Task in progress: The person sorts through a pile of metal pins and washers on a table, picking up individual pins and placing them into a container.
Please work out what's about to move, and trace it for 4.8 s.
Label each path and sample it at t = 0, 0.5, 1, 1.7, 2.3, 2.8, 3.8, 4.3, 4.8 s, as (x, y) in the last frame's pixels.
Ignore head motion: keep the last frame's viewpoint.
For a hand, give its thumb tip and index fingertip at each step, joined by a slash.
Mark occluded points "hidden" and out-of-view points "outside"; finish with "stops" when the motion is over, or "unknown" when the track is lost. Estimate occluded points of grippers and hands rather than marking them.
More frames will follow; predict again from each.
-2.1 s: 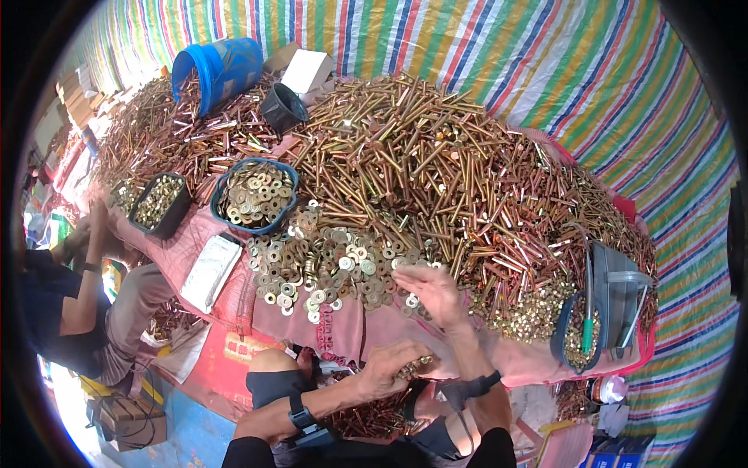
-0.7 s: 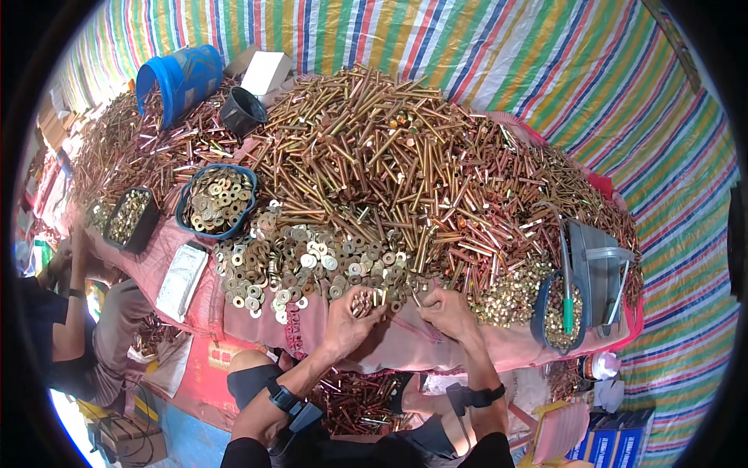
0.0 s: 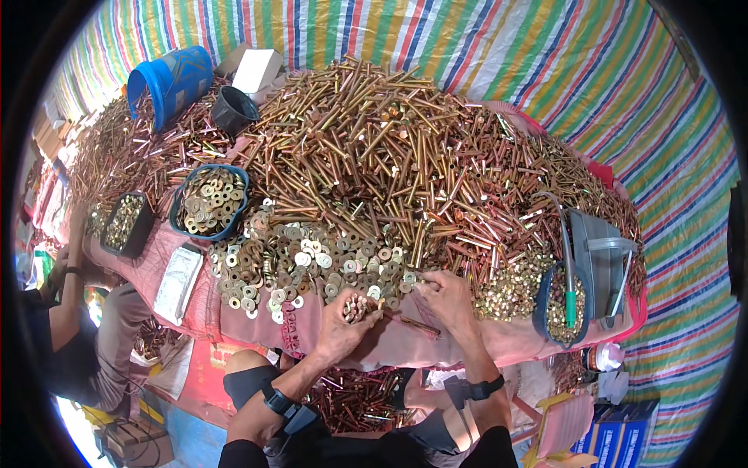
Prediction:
flat metal washer: (410, 278) (388, 303) (385, 303) (383, 304) hidden hidden hidden hidden hidden
right hand: (419, 286)/(425, 278) (414, 291)/(414, 301) (401, 307)/(409, 304) (405, 278)/(415, 255) (379, 303)/(378, 289) (433, 281)/(437, 273) (393, 303)/(389, 290) (387, 308)/(385, 296) (384, 309)/(389, 296)

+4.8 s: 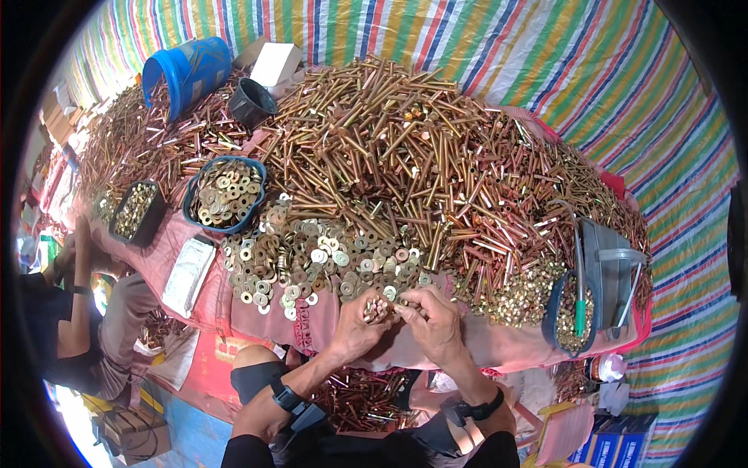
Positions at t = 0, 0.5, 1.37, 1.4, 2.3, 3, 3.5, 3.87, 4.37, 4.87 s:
right hand: (400, 310)/(405, 297) (407, 307)/(405, 294) (400, 312)/(406, 299) (400, 312)/(406, 299) (391, 319)/(404, 306) (396, 317)/(405, 304) (404, 341)/(404, 339) (422, 291)/(425, 281) (418, 297)/(425, 285) (408, 299)/(405, 298)

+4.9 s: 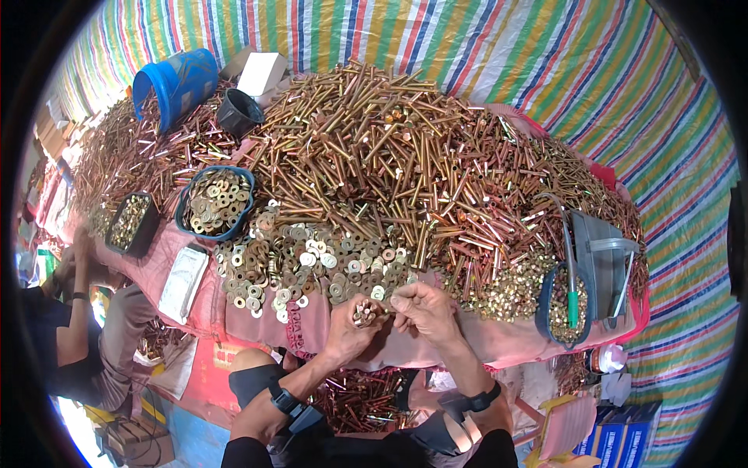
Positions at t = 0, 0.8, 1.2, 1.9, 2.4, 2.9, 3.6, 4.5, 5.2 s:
copper-colored metal sleeve: hidden hidden (439, 268) (408, 290) (406, 294) hidden hidden hidden hidden
right hand: (396, 297)/(393, 297) (435, 271)/(439, 260) (453, 260)/(454, 260) (416, 284)/(425, 262) (410, 290)/(418, 270) (395, 299)/(405, 288) (432, 273)/(435, 269) (399, 305)/(393, 291) (386, 316)/(394, 301)

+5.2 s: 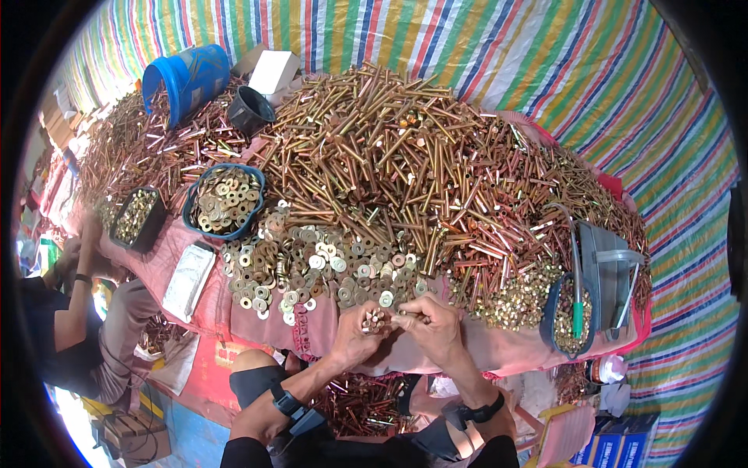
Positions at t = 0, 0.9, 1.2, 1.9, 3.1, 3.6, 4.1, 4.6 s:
right hand: (394, 322)/(403, 307) (396, 324)/(410, 321) (398, 330)/(397, 306) (425, 291)/(430, 284) (398, 308)/(398, 306) (413, 292)/(415, 291) (427, 270)/(437, 261) (410, 298)/(435, 257)

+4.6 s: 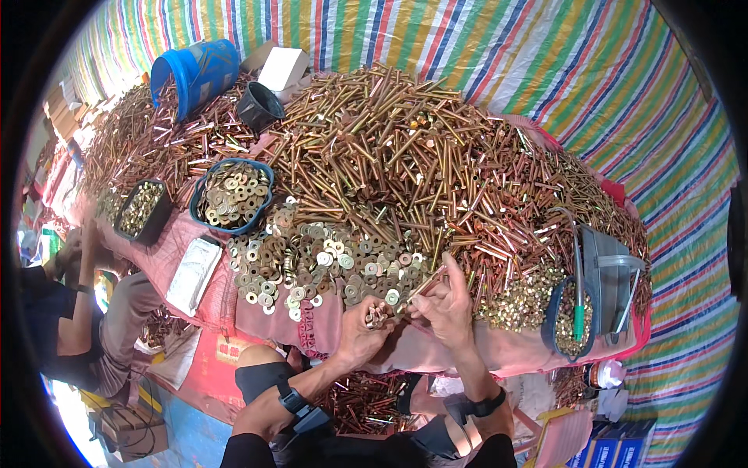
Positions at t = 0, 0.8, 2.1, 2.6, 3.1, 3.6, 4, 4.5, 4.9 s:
right hand: (417, 297)/(441, 257) (433, 295)/(433, 282) (419, 305)/(418, 289) (404, 311)/(405, 300) (402, 315)/(407, 308) (400, 318)/(402, 307) (394, 320)/(405, 307) (394, 324)/(406, 311) (406, 315)/(410, 306)

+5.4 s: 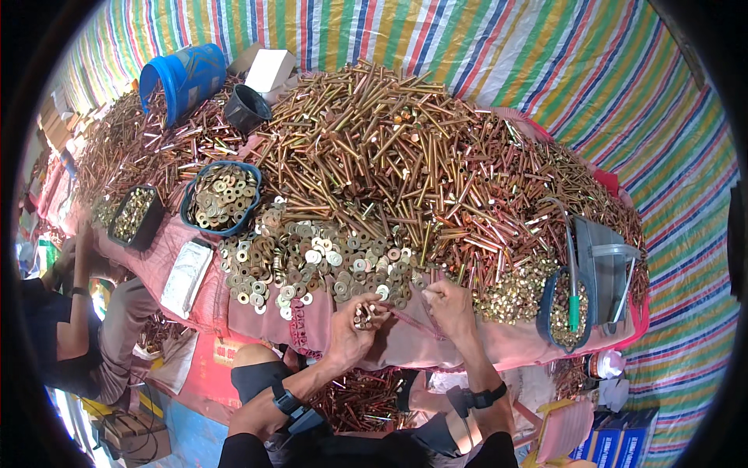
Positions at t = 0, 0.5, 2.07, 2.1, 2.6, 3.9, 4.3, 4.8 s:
bundle of metal bolts: (366, 315) (372, 315) (375, 321) stops
left hand: (380, 318)/(379, 300) (387, 317)/(387, 304) (383, 329)/(387, 315) (383, 329)/(387, 314) (380, 332)/(387, 314) (387, 326)/(385, 319) (391, 324)/(391, 302) (385, 327)/(394, 305)
right hand: (424, 291)/(426, 288) (420, 286)/(428, 282) (434, 287)/(441, 281) (430, 289)/(438, 282) (443, 299)/(432, 288) (396, 313)/(396, 295) (434, 277)/(436, 271) (429, 274)/(434, 269)

